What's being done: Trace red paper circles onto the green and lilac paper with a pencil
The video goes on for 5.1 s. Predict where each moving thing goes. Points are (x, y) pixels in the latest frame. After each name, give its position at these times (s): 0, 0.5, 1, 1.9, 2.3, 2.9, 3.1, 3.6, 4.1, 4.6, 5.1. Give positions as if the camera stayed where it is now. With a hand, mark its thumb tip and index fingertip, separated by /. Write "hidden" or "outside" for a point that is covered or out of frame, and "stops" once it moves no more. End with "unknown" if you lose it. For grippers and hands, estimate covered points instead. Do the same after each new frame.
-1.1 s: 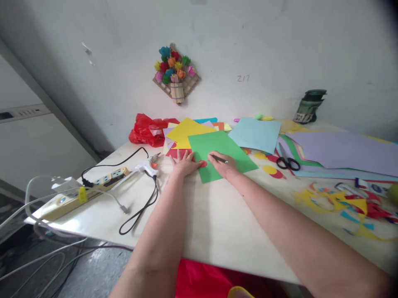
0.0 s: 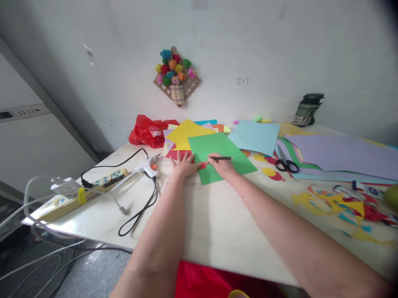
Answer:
black pencil: (221, 158) (223, 147) (215, 146) (212, 149) (212, 149) (214, 148) (214, 148) (212, 149) (214, 151) (210, 156) (213, 165)
left hand: (200, 164)/(193, 154) (200, 163)/(193, 154) (200, 164)/(192, 154) (196, 164)/(198, 160) (204, 164)/(198, 162) (202, 163)/(198, 154) (202, 164)/(198, 155) stops
right hand: (209, 158)/(207, 158) (209, 152)/(208, 156) (204, 155)/(205, 159) (202, 157)/(204, 159) (203, 157)/(205, 160) (203, 156)/(204, 160) (203, 157)/(204, 159) (202, 161)/(205, 164) (204, 158)/(205, 160) (203, 159)/(203, 160) (205, 165)/(201, 159)

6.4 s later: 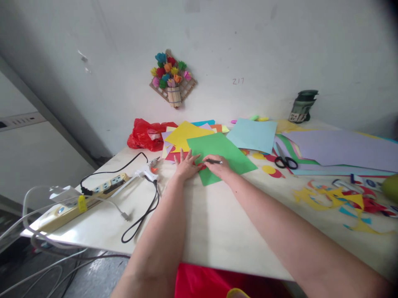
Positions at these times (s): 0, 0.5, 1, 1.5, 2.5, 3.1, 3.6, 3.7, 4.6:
black pencil: (213, 161) (217, 151) (213, 153) (211, 153) (212, 153) (213, 152) (214, 151) (214, 152) (217, 153)
left hand: (203, 165)/(199, 156) (205, 167)/(199, 164) stops

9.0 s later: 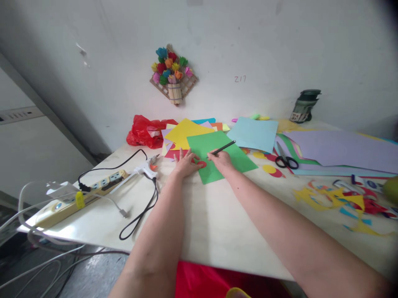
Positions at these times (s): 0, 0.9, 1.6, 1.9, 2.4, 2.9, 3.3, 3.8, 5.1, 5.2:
black pencil: (222, 149) (204, 143) (202, 144) (202, 144) (204, 144) (207, 143) (208, 143) (210, 143) (201, 146) (200, 146)
left hand: (204, 165)/(198, 161) (199, 167)/(186, 153) stops
right hand: (208, 154)/(208, 155) (195, 154)/(198, 156) (194, 155)/(196, 155) (194, 155)/(196, 156) (195, 155)/(198, 156) (197, 154)/(199, 155) (199, 153)/(201, 155) (202, 153)/(203, 154) (192, 157)/(198, 161) (192, 158)/(198, 162)

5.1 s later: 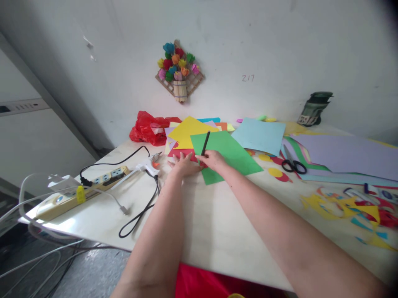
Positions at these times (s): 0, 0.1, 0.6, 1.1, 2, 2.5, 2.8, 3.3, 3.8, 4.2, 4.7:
left hand: (201, 168)/(191, 153) (201, 168)/(192, 153) (201, 168)/(192, 153) (201, 168)/(192, 154) (201, 168)/(192, 154) (201, 168)/(191, 154) (196, 162)/(190, 153) (192, 163)/(190, 151) stops

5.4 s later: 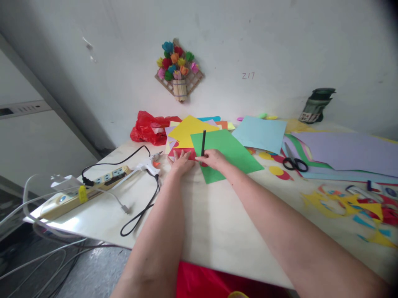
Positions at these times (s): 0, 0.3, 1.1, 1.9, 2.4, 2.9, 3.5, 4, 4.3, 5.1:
black pencil: (203, 145) (203, 145) (205, 145) (236, 129) (246, 147) (233, 155) (234, 155) (226, 161) (225, 161) (229, 164)
red paper circle: (205, 164) (205, 164) (205, 164) (204, 164) (203, 158) (214, 152) (218, 156) (218, 163) stops
right hand: (196, 158)/(203, 162) (196, 159)/(204, 162) (199, 159)/(205, 162) (221, 131)/(219, 137) (239, 145)/(236, 144) (222, 152)/(221, 147) (223, 154)/(222, 150) (219, 160)/(216, 156) (217, 164)/(217, 157) (221, 166)/(218, 159)

